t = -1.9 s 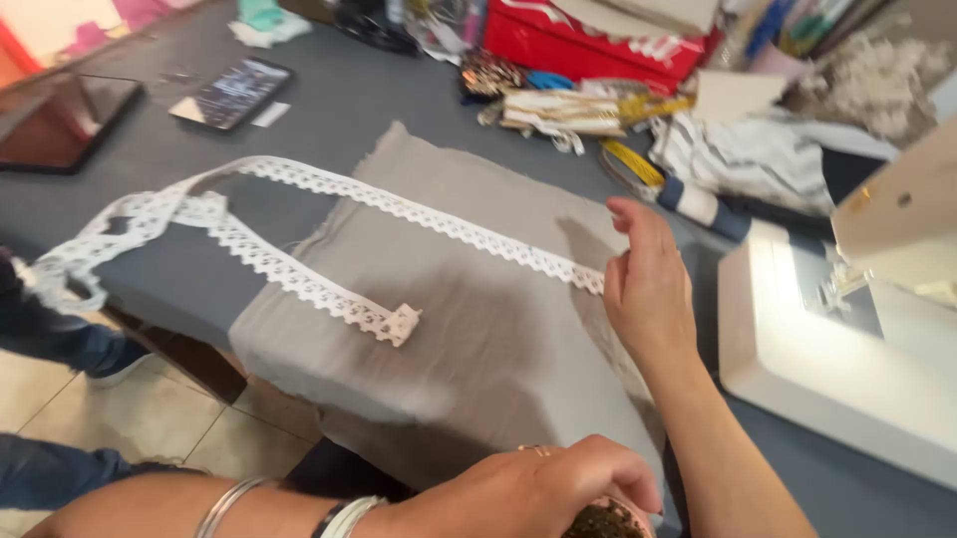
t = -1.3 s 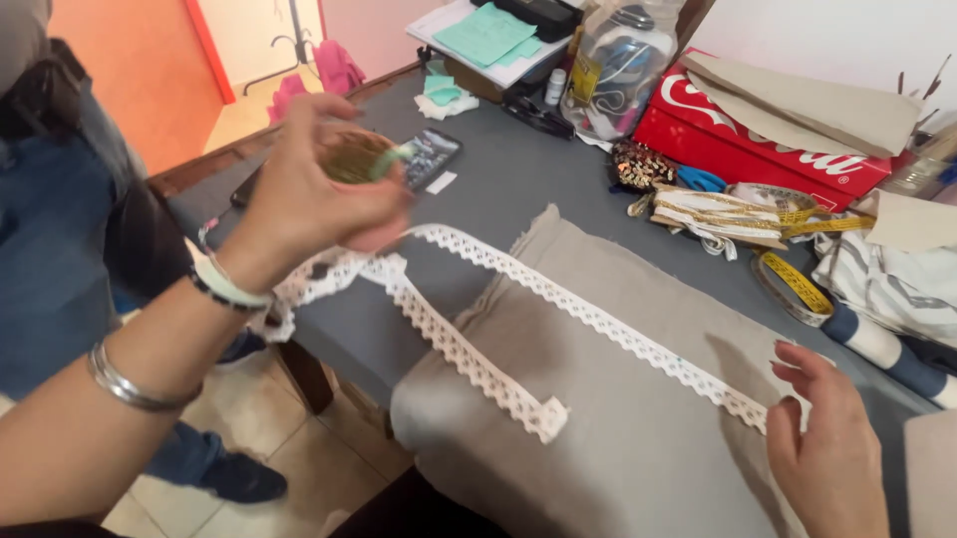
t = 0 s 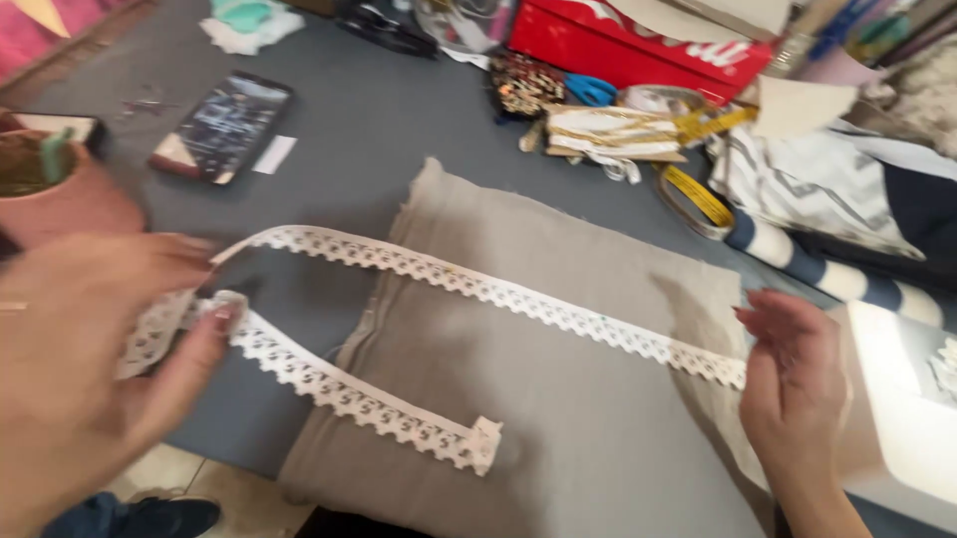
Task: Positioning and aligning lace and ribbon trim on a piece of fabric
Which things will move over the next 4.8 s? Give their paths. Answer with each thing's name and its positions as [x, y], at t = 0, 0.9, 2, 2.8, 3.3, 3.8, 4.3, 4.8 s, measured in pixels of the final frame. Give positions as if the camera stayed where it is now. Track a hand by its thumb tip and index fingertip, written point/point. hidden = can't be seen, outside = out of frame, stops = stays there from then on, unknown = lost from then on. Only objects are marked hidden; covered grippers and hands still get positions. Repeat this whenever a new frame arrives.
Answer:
left hand: [229, 314]/[200, 268] [518, 383]/[545, 277] [348, 226]/[354, 240] [428, 223]/[390, 219] [432, 240]/[409, 204] [391, 210]/[387, 204] [355, 198]/[390, 183] [398, 193]/[371, 200]
right hand: [769, 346]/[769, 300] [623, 396]/[659, 312] [774, 399]/[734, 346] [647, 360]/[666, 294] stops

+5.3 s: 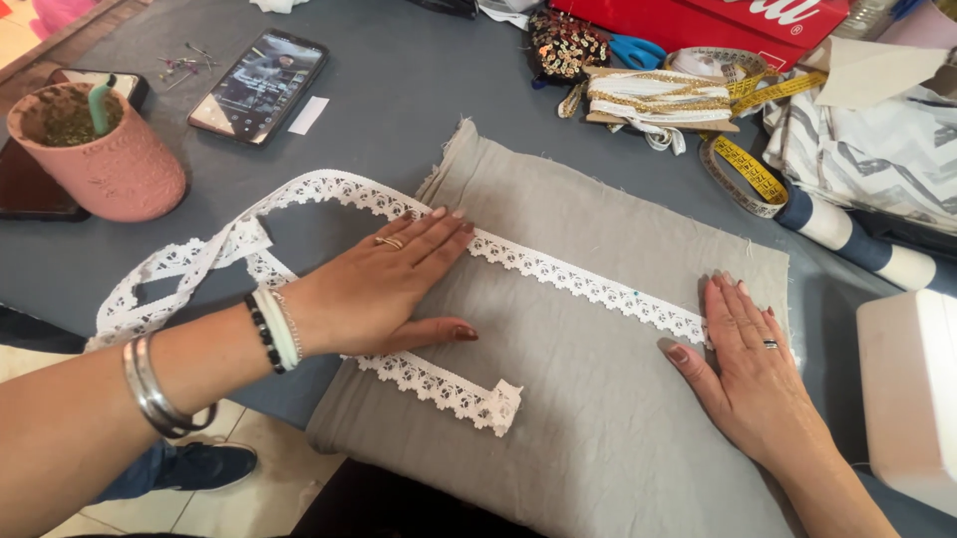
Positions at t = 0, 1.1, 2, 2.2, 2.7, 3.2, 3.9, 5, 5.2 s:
white lace strip: [401, 206] [405, 218] [419, 219] stops
cardboard card wound with white and gold trim: [658, 99] [658, 99] [689, 103] [727, 89] outside outside outside [402, 65] [402, 65]
gold and white braided trim: hidden hidden hidden hidden hidden hidden outside [638, 363] [638, 353]
narrow white ribbon: [664, 138] [664, 138] [664, 138] [676, 137] [630, 134] [553, 206] [537, 172] [529, 166] [529, 166]
left hand: [468, 332]/[470, 231] [241, 278]/[274, 249] [638, 148]/[641, 81] [643, 125]/[696, 41] [707, 90]/outside [734, 51]/outside outside [556, 306]/[519, 312] [528, 300]/[510, 296]
right hand: [677, 351]/[708, 283] [674, 354]/[709, 288] [741, 347]/[784, 293] [735, 346]/[792, 290] [769, 318]/[799, 282] [699, 42]/[694, 44] outside [799, 427]/[792, 431] [778, 401]/[794, 401]

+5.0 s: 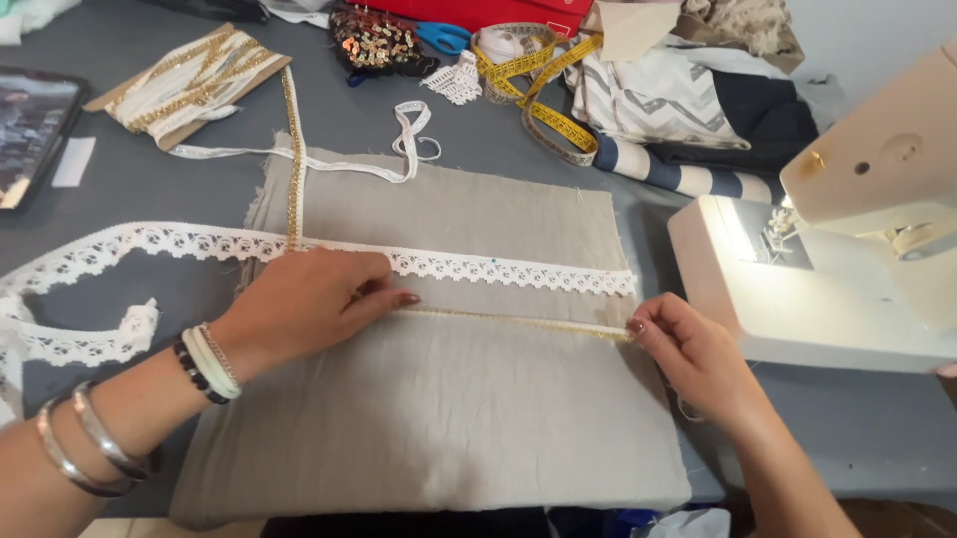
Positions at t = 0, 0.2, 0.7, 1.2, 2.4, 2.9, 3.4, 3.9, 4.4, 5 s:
gold and white braided trim: [501, 318] [497, 308] [479, 303] [471, 301] [451, 312] [240, 336] [441, 291] [473, 298] stops
left hand: [406, 289]/[376, 306] [380, 291]/[364, 293] [342, 312]/[351, 305] [324, 304]/[356, 289] [228, 272]/[193, 270] [190, 306]/[116, 197] [195, 321]/[244, 287] [271, 312]/[313, 289] [268, 312]/[314, 279] [270, 288]/[261, 298]
right hand: [639, 328]/[637, 333] [620, 312]/[632, 308] [624, 310]/[635, 311] [631, 313]/[639, 317] [633, 328]/[630, 316] unknown

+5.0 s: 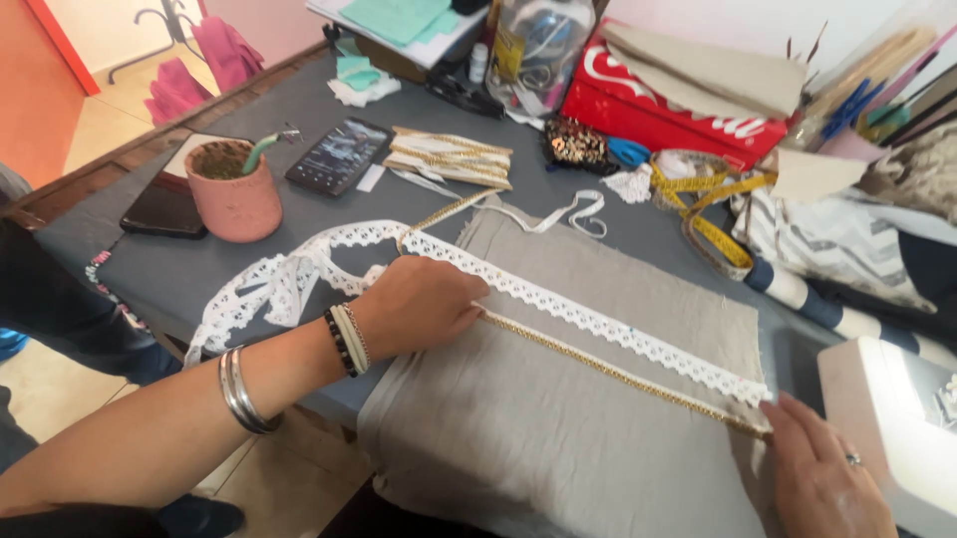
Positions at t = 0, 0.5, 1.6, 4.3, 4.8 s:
gold and white braided trim: [613, 371] [756, 292] [530, 130] stops
narrow white ribbon: [538, 227] [538, 227] [610, 337] hidden [609, 358]
left hand: [465, 304]/[456, 310] [491, 180]/[480, 192] [496, 288]/[463, 296] unknown
right hand: [780, 445]/[766, 403] [807, 264]/[801, 278] [748, 375]/[742, 414] unknown

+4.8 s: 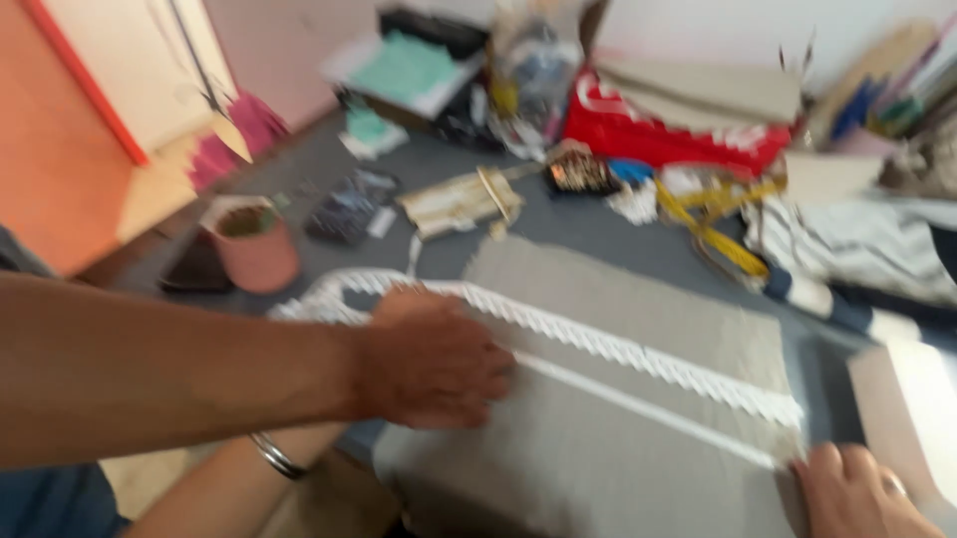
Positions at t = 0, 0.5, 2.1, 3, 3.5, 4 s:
gold and white braided trim: [531, 167] [531, 167] [511, 192] [585, 411] [605, 427] [605, 393]
narrow white ribbon: [636, 407] [616, 407] [598, 284] stops
left hand: [476, 377]/[482, 377] [408, 351]/[421, 352] [520, 209]/[517, 197] [424, 325]/[457, 296] [499, 375]/[466, 397] [482, 347]/[459, 359]
right hand: [797, 462]/[830, 489] [810, 484]/[863, 518] [514, 180]/[538, 126] [762, 460]/[733, 457] [822, 513]/[779, 475] [784, 458]/[755, 440]

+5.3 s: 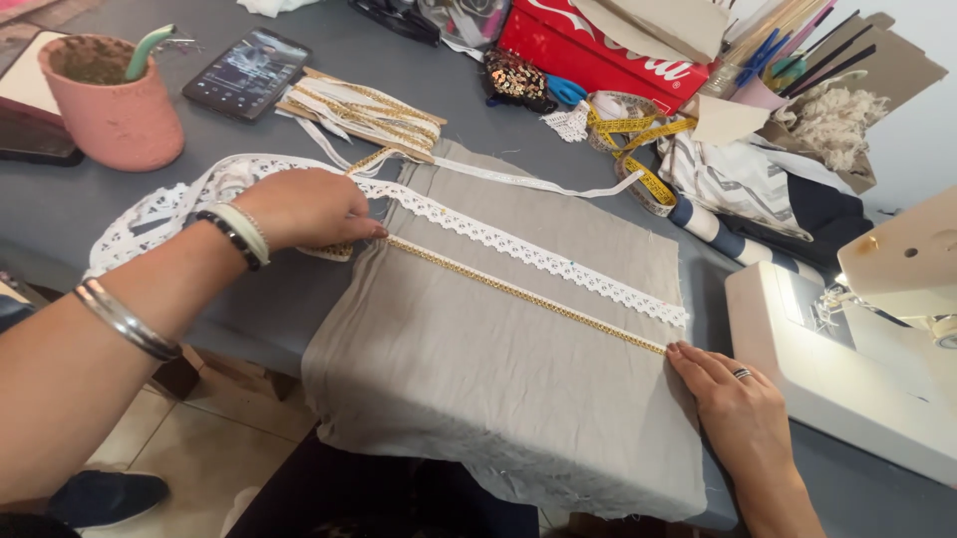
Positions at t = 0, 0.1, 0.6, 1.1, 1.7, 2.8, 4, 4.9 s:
gold and white braided trim: [523, 294] [522, 294] [523, 293] [523, 296] [505, 190] [459, 38] [459, 38] hidden
narrow white ribbon: [531, 182] [531, 182] [531, 182] [531, 182] [531, 182] [479, 166] [554, 310] [539, 299]
left hand: [386, 230]/[331, 234] [385, 230]/[332, 236] [385, 230]/[333, 237] [381, 231]/[332, 239] [466, 81]/[446, 103] [429, 78]/[444, 23] [432, 254]/[399, 268] [417, 262]/[390, 275]
right hand: [696, 375]/[673, 352] [696, 374]/[673, 352] [698, 374]/[673, 351] [696, 381]/[671, 353] [689, 208]/[674, 208] [538, 176]/[540, 183] [696, 356]/[682, 349] [699, 356]/[694, 344]

